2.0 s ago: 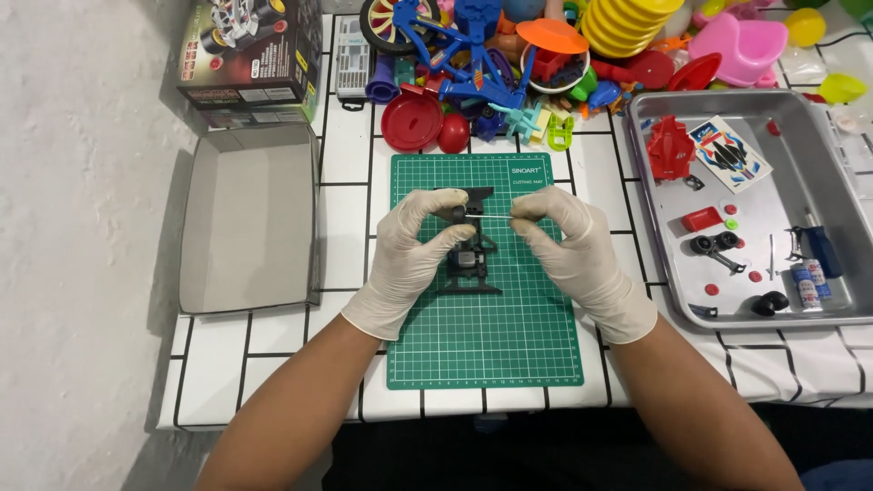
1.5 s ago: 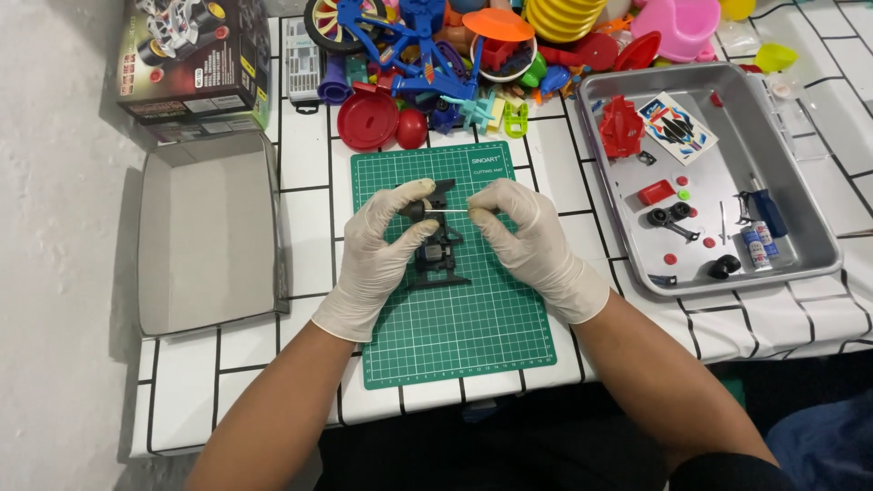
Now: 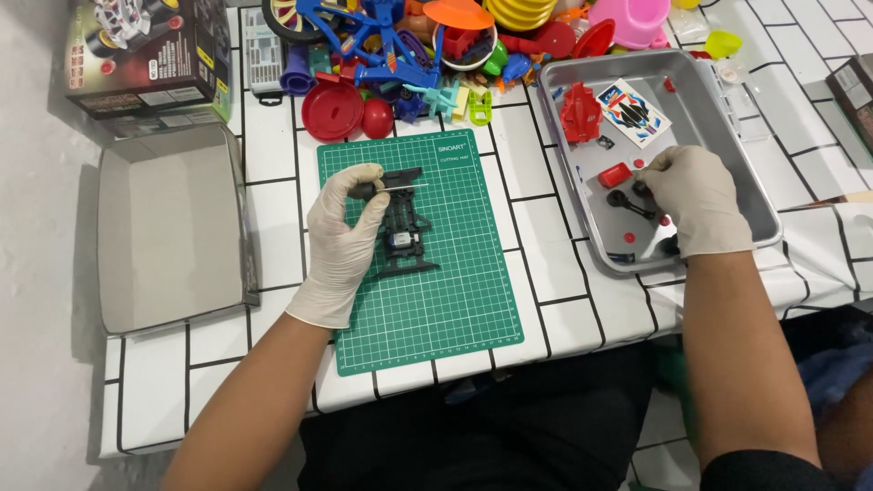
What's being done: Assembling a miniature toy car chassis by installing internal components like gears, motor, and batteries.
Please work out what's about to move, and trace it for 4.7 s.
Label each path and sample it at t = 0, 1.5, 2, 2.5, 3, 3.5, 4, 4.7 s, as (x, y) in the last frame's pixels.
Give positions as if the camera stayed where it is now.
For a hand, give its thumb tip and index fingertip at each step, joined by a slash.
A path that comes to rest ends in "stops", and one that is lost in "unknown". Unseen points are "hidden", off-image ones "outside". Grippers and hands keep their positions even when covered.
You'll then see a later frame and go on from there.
black toy car chassis: (400, 225) (405, 230) (407, 228) (409, 223) (420, 233) stops
black wheel with metal axle: (368, 190) (372, 208) (379, 203) (407, 206) (471, 190) (482, 271) (476, 270) (453, 260)
small green gear: hidden (438, 208) (432, 214) (435, 215) (438, 215) (420, 208) stops
left hand: (386, 193)/(377, 171) (403, 207)/(381, 190) (406, 205)/(389, 183) (421, 215)/(406, 195) (431, 258)/(434, 187) (435, 253)/(416, 198) (435, 250)/(421, 197) (439, 253)/(425, 198)
right hand: (645, 177)/(650, 181) (446, 210)/(439, 202) (443, 215)/(438, 207) (417, 218)/(414, 202) (465, 186)/(466, 178) (476, 280)/(470, 274) (462, 284)/(456, 264) (456, 271)/(452, 257)

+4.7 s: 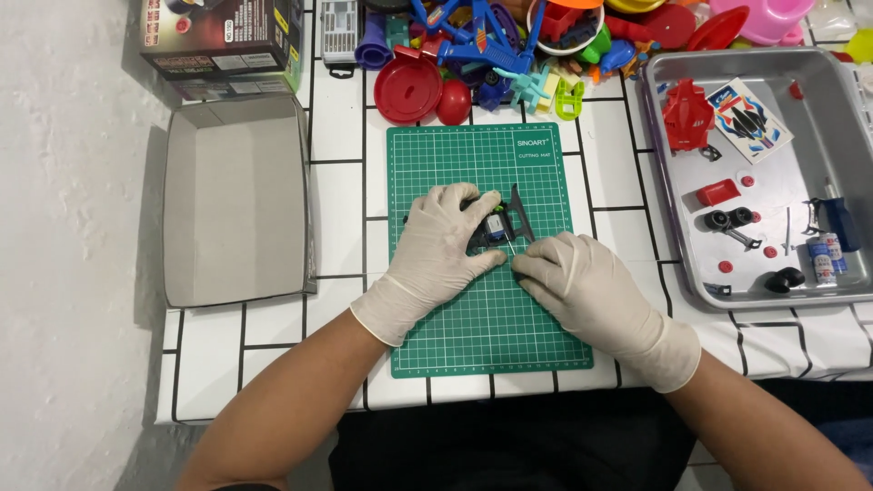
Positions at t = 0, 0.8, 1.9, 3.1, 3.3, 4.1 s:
right hand: (524, 282)/(519, 267) (519, 272)/(508, 256) (524, 267)/(518, 255) (522, 260)/(518, 250) stops

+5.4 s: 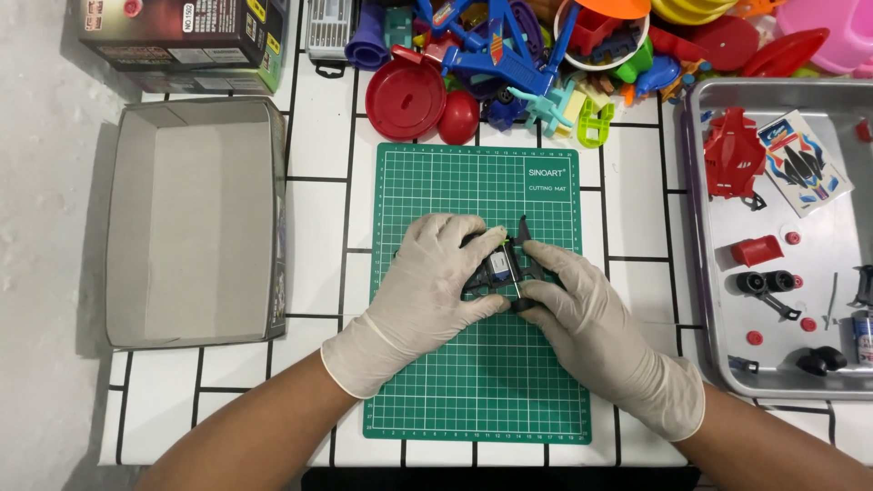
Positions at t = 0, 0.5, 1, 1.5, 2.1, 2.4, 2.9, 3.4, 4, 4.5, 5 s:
black toy car chassis: (487, 270) (480, 270) (451, 301) (435, 273) (453, 257) (457, 254) (457, 259) (471, 266) (481, 264) (476, 269) (454, 310)
black wheel with metal axle: (522, 303) (521, 298) (521, 313) (509, 254) (516, 227) (519, 230) (518, 234) (526, 230) (525, 230) (524, 236) (513, 311)
small green gear: (506, 241) (497, 240) (479, 262) (436, 220) (445, 209) (447, 209) (447, 217) (455, 227) (464, 232) (464, 227) (483, 273)
left hand: (508, 305)/(503, 231) (511, 304)/(493, 236) (453, 256)/(473, 249) (435, 225)/(448, 202) (444, 211)/(444, 188) (442, 212)/(446, 186) (450, 221)/(443, 191) (458, 231)/(449, 204) (464, 240)/(455, 206) (467, 244)/(461, 203) (470, 287)/(480, 229)
right hand: (525, 306)/(525, 286) (526, 304)/(519, 286) (526, 320)/(513, 300) (515, 259)/(492, 231) (506, 242)/(512, 207) (513, 243)/(521, 210) (508, 248)/(515, 214) (523, 241)/(533, 215) (517, 241)/(531, 210) (514, 247)/(533, 222) (503, 272)/(496, 263)

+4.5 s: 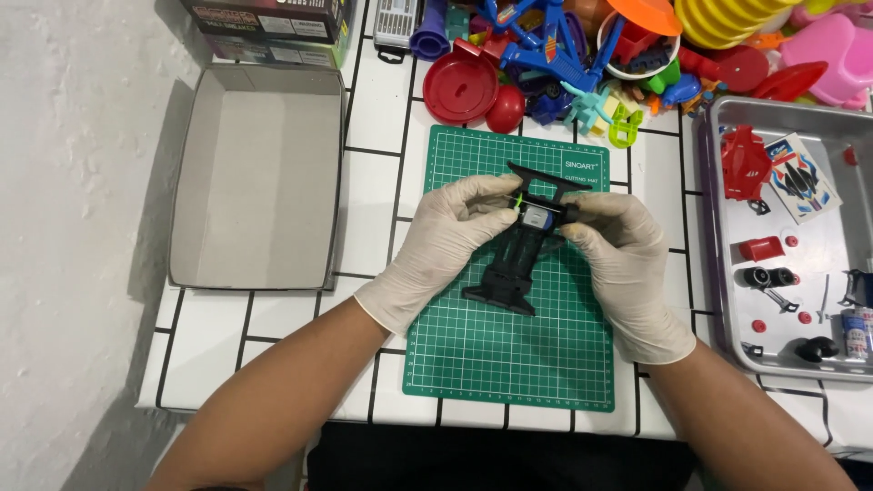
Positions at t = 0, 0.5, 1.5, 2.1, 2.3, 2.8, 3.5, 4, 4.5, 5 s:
black toy car chassis: (524, 241) (498, 280) (531, 175) (521, 183) (529, 191) (535, 196) (535, 201) (530, 190) stops
black wheel with metal axle: (569, 214) (550, 285) (511, 228) (503, 229) (507, 236) (514, 241) (513, 244) (507, 237) hidden hidden
small green gear: (518, 200) (529, 246) (560, 217) (548, 223) (553, 231) (556, 238) (557, 242) (548, 236) stops
black toy wheel: (756, 277) (756, 277) (756, 277) (756, 277) (756, 277) (756, 277) (768, 270) (574, 228) stops
left hand: (522, 215)/(516, 180) (521, 254)/(531, 204) (507, 139)/(568, 151) (493, 146)/(560, 164) (506, 153)/(565, 172) (520, 155)/(577, 175) (516, 164)/(575, 193) (515, 155)/(567, 182) (518, 153)/(565, 173) (526, 157)/(571, 181)
right hand: (560, 224)/(577, 202) (546, 247)/(536, 241) (530, 250)/(535, 228) (562, 225)/(553, 217) (559, 227)/(555, 229) (643, 235)/(638, 218) (763, 279)/(765, 274) (570, 248)/(577, 196) (572, 232)/(573, 202) (573, 233)/(568, 212)

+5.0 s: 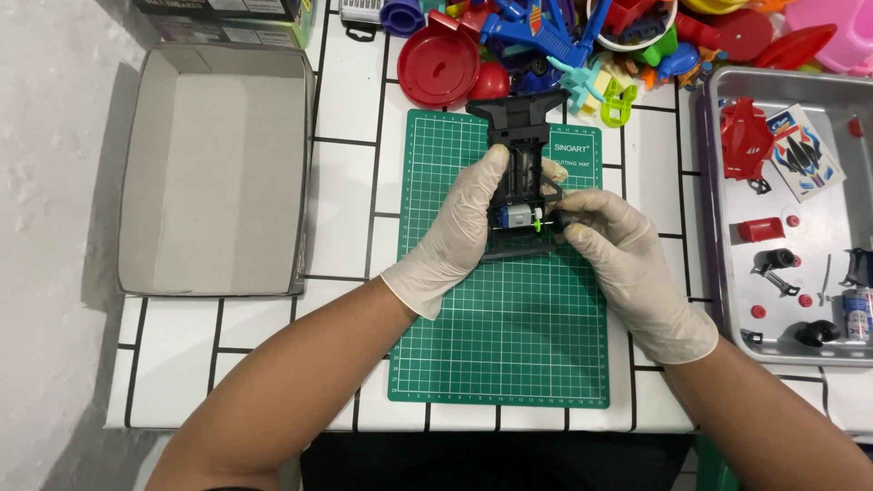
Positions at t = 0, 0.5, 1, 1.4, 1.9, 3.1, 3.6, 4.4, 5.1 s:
left hand: (509, 145)/(559, 171) (530, 155)/(564, 175) (535, 154)/(562, 183) (527, 153)/(563, 159) (521, 153)/(559, 151) (516, 150)/(559, 150) (519, 150)/(560, 150) (517, 153)/(558, 150) (522, 152)/(551, 144)
right hand: (563, 226)/(558, 202) (559, 234)/(564, 206) (553, 240)/(559, 221) (557, 229)/(558, 208) (590, 207)/(560, 216) (580, 234)/(563, 228) (578, 235)/(557, 214) (580, 237)/(557, 232) (559, 237)/(554, 205)

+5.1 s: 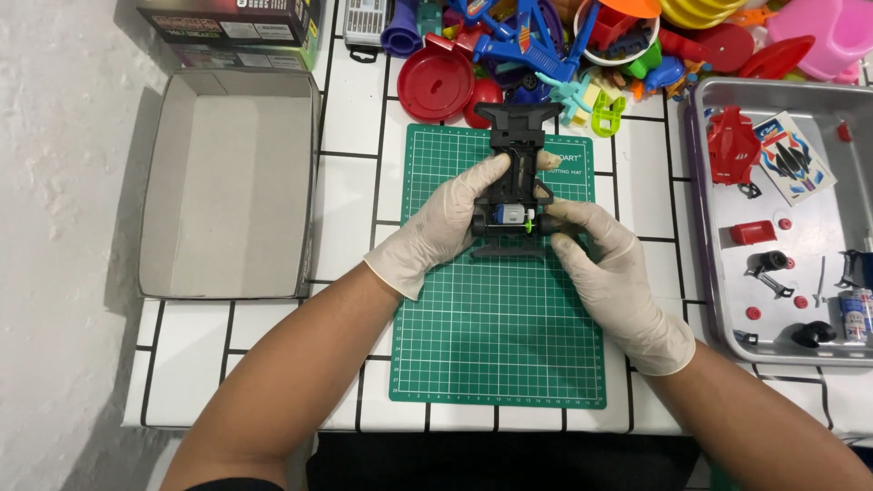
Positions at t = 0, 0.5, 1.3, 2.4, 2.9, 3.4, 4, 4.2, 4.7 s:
black toy car chassis: (514, 180) (513, 179) (513, 180) (516, 182) (531, 191) (537, 202) (514, 196) (513, 202) (519, 206)
small green gear: (528, 224) (528, 223) (531, 222) (532, 225) (543, 229) (540, 229) (537, 230) (537, 236) (539, 247)
black toy wheel: (546, 224) (543, 223) (547, 222) (547, 223) (554, 221) (558, 221) (550, 224) (549, 231) (554, 243)
left hand: (512, 159)/(540, 150) (511, 156)/(550, 154) (507, 158)/(541, 154) (514, 163)/(536, 147) (539, 191)/(559, 154) (546, 214)/(553, 167) (506, 179)/(539, 154) (504, 180)/(545, 164) (500, 178)/(551, 175)
right hand: (552, 239)/(546, 209) (558, 227)/(546, 214) (562, 228)/(548, 232) (561, 223)/(554, 235) (553, 230)/(555, 223) (562, 231)/(558, 223) (659, 413)/(664, 433) (658, 450)/(658, 431) (674, 309)/(652, 200)

